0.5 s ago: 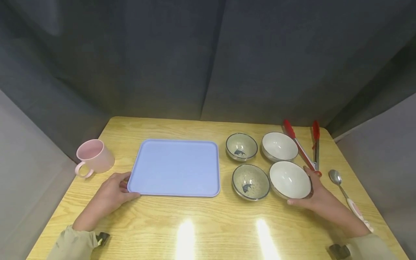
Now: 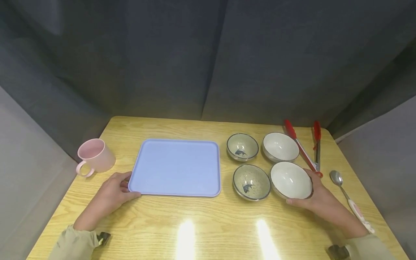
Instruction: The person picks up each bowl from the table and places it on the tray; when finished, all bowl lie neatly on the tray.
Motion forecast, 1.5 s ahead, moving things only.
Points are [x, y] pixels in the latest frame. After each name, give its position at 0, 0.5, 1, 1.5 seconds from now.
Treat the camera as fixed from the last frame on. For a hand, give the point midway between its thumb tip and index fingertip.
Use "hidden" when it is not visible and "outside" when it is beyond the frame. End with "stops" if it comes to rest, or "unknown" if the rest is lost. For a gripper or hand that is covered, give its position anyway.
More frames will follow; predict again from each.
white bowl with dark rim: [291, 181] [293, 182] [298, 178] [285, 160]
right hand: [299, 182] [301, 183] [308, 178] [296, 162]

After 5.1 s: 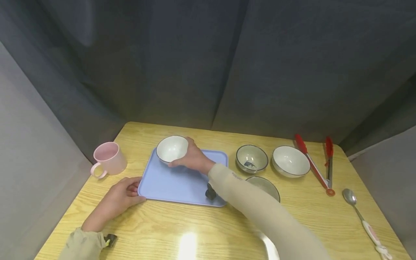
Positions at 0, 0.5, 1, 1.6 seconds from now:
right hand: [182, 151] [183, 151] [185, 151] [192, 143]

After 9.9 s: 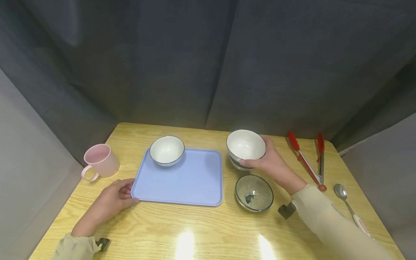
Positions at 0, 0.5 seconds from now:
white bowl with dark rim: [246, 147] [234, 144]
right hand: [255, 148] [245, 145]

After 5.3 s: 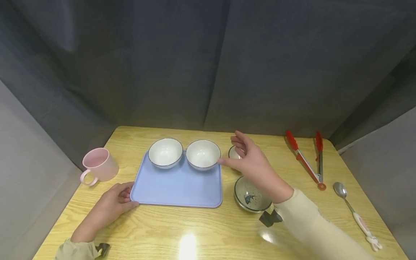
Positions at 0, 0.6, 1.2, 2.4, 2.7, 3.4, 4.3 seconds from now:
right hand: [233, 144] [257, 154] [264, 170] [259, 188] [259, 188] [259, 191] [261, 193]

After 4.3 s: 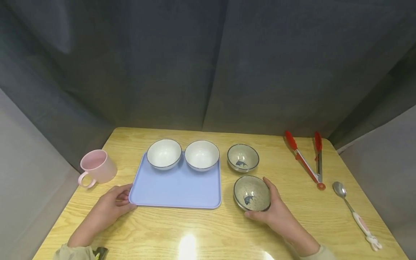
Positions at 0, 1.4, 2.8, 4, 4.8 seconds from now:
gray-green bowl with fish pattern: [252, 194] [248, 193] [221, 190] [191, 191] [177, 190]
right hand: [260, 193] [255, 192] [229, 188] [201, 189] [188, 187]

